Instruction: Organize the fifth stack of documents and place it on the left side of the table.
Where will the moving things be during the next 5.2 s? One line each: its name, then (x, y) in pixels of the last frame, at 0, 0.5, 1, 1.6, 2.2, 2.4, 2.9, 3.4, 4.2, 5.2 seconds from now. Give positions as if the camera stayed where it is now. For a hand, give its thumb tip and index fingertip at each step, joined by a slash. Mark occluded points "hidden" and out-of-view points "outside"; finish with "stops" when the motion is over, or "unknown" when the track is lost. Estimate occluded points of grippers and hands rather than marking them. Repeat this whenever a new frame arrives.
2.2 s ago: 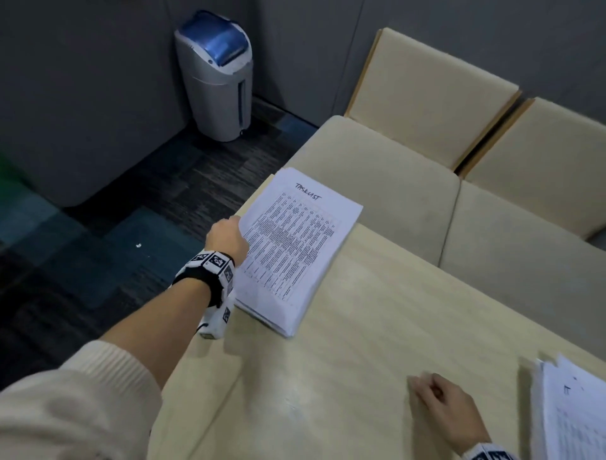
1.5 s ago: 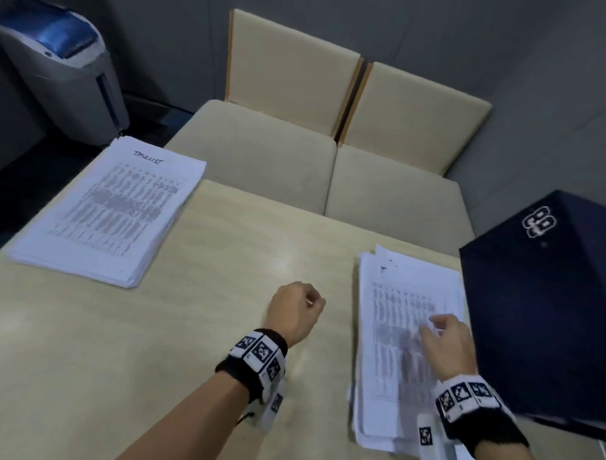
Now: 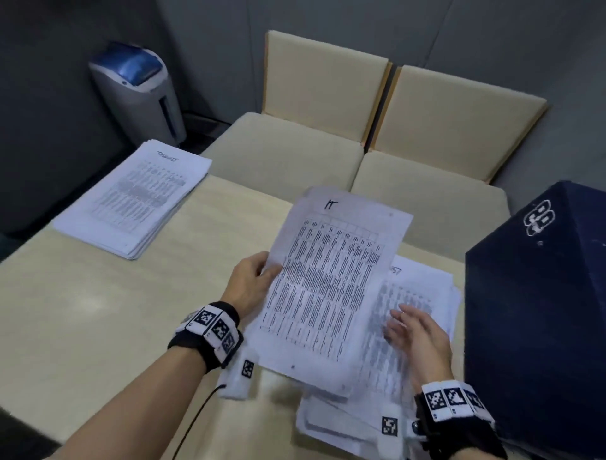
printed sheet marked IT: (327, 287) (62, 345) outside outside (78, 277) stops
printed sheets marked TASK LIST: (402, 332) (402, 332) (402, 332) (402, 332) (383, 334) (384, 331) (407, 333) (400, 346) (387, 361) (336, 299)
left hand: (281, 262)/(285, 260) (26, 313)/(14, 325) (15, 294)/(4, 279) (108, 258)/(106, 239) (330, 306)/(321, 284) (334, 304)/(326, 290) (334, 314)/(318, 311) (348, 318)/(332, 303) (329, 319)/(318, 315) (286, 289)/(280, 280)
right hand: (402, 316)/(398, 308) (250, 311)/(269, 297) (231, 325)/(258, 296) (278, 304)/(283, 284) (424, 355)/(451, 354) (431, 350)/(447, 344) (465, 339)/(456, 341) (478, 357)/(460, 353) (435, 365)/(438, 356) (371, 287)/(369, 283)

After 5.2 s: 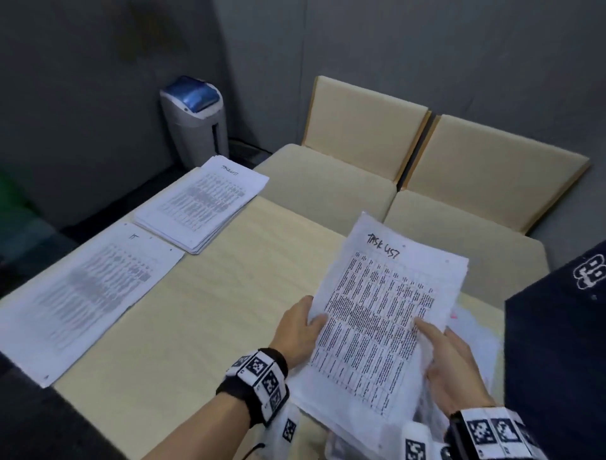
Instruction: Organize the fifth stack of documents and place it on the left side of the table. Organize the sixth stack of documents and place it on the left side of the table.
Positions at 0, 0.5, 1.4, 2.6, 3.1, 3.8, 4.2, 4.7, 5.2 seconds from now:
printed sheets marked TASK LIST: (374, 327) (208, 216) (207, 197) (201, 199) stops
printed sheets marked ADMIN 22: (417, 334) (417, 334) (417, 334) (401, 374) (421, 377) (414, 386) (424, 399) (430, 326) (434, 278)
left hand: (328, 309)/(320, 300) (173, 206)/(174, 209) (192, 176)/(178, 171) (362, 341)/(358, 340) (345, 337)/(341, 346) (361, 332)/(352, 336) (355, 341)/(376, 347) (387, 315)/(383, 306) (358, 297)/(353, 296)
right hand: (415, 317)/(412, 314) (288, 309)/(288, 320) (278, 290)/(281, 310) (443, 384)/(458, 388) (490, 406)/(485, 400) (464, 414)/(458, 406) (477, 401)/(475, 388) (485, 337)/(486, 328) (437, 328)/(437, 355)

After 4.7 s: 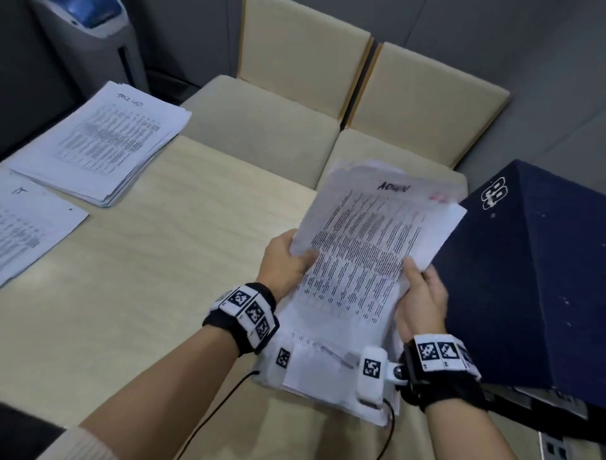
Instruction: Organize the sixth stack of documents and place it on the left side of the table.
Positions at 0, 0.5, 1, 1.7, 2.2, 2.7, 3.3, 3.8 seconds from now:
printed sheets marked ADMIN 22: (360, 256) (358, 208) (212, 197) (195, 173) (194, 175) (198, 180) stops
bunch of printed sheets marked HR: (344, 276) (344, 276) (344, 276) (344, 276) (344, 276) (342, 307) (378, 315) (364, 317)
left hand: (319, 250)/(315, 243) (289, 235)/(285, 235) (159, 227)/(155, 230) (151, 181)/(161, 147) (200, 204)/(189, 174) (305, 269)/(295, 270) (296, 267)/(286, 279) (301, 269)/(299, 278)
right hand: (406, 261)/(408, 252) (362, 257)/(361, 281) (249, 262)/(254, 262) (243, 281)/(251, 287) (270, 256)/(273, 260) (366, 309)/(390, 311) (403, 330)/(412, 314) (395, 326)/(400, 319)

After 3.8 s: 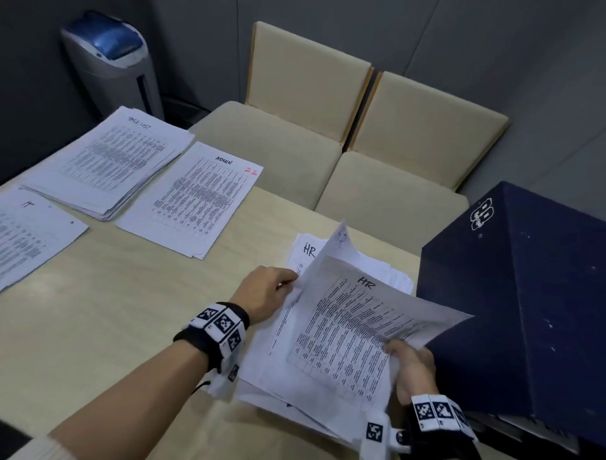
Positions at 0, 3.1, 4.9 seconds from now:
bunch of printed sheets marked HR: (350, 337) (335, 343) (331, 356)
left hand: (287, 285)/(284, 294) (277, 299)/(269, 302) (266, 307)/(285, 309)
right hand: (382, 348)/(388, 340) (395, 360)/(394, 354) unknown

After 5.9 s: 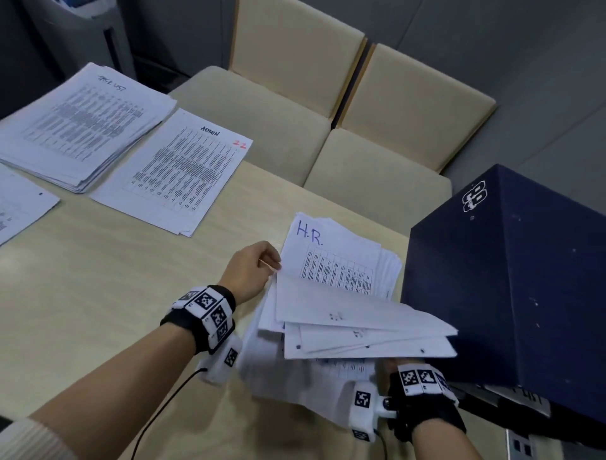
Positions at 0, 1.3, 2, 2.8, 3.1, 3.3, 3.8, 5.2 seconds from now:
bunch of printed sheets marked HR: (336, 322) (333, 319) (330, 319) (324, 317) (324, 308) (327, 307) (324, 313) (323, 316)
left hand: (263, 270)/(276, 265) (286, 259)/(288, 264) (275, 274)/(261, 282) (268, 263)/(267, 261) (266, 268)/(276, 260) (269, 268)/(262, 266) (276, 248)/(273, 257) (281, 272)/(279, 282)
right hand: (382, 317)/(387, 311) (381, 319)/(382, 319) (382, 318)/(386, 314) (377, 316)/(384, 317) (368, 310)/(370, 301) (369, 313)/(374, 304) (379, 319)/(383, 312) (379, 312)/(365, 309)

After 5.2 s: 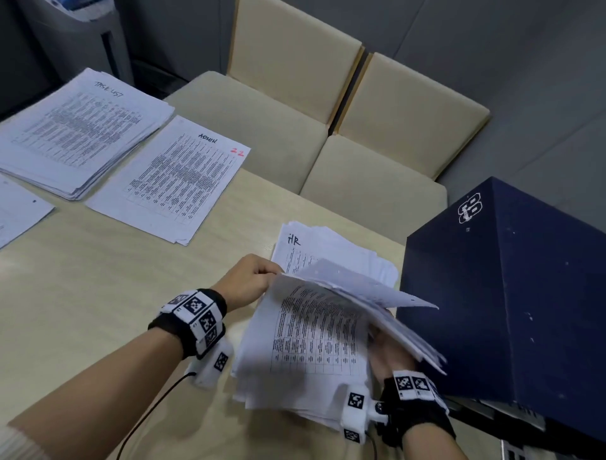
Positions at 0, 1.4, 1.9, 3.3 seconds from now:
bunch of printed sheets marked HR: (320, 327) (321, 325) (332, 319) (329, 333)
left hand: (278, 283)/(276, 292) (261, 269)/(265, 264) (276, 277)/(269, 288) (270, 276)/(268, 273)
right hand: (376, 323)/(362, 319) (366, 317)/(366, 308) (376, 321)/(381, 319) (377, 327)/(375, 324)

